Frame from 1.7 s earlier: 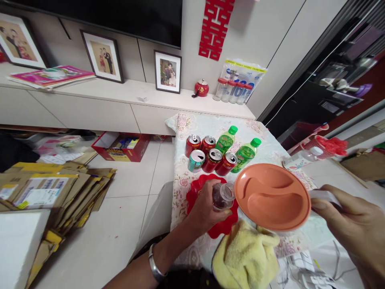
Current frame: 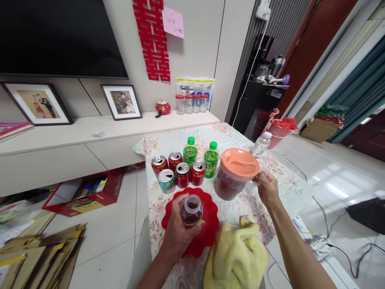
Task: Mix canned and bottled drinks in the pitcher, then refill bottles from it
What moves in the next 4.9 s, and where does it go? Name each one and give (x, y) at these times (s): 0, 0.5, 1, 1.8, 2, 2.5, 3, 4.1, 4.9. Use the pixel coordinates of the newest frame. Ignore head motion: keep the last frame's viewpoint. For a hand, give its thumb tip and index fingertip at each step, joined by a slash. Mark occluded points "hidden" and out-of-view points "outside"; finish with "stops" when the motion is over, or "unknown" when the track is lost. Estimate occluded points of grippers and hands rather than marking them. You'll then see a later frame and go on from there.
white bottle cap: hidden (247, 192) (248, 202) (207, 206) (204, 206) (191, 206) (194, 203) (187, 206) (189, 206)
right hand: (255, 172)/(252, 167) (244, 189)/(247, 186) (243, 207)/(245, 198) (205, 213)/(203, 196) (202, 213)/(197, 193) (193, 209)/(184, 201) (192, 208)/(194, 206) (197, 207)/(178, 195) (195, 210)/(182, 184)

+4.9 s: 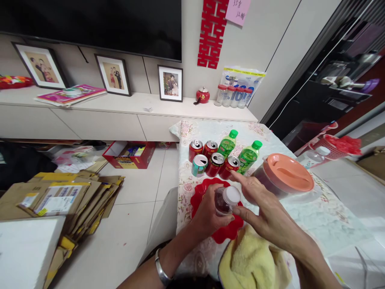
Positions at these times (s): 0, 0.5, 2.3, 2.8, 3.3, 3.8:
small clear plastic bottle: (224, 201) (225, 201) (226, 207) (223, 207) (230, 208) (223, 201)
white bottle cap: (232, 195) (232, 195) (233, 198) (227, 198) (239, 190) (227, 185)
right hand: (235, 201)/(230, 173) (235, 202)/(230, 178) (216, 197)/(221, 196) (215, 218)/(223, 182) (227, 212)/(232, 197) (246, 240)/(243, 220)

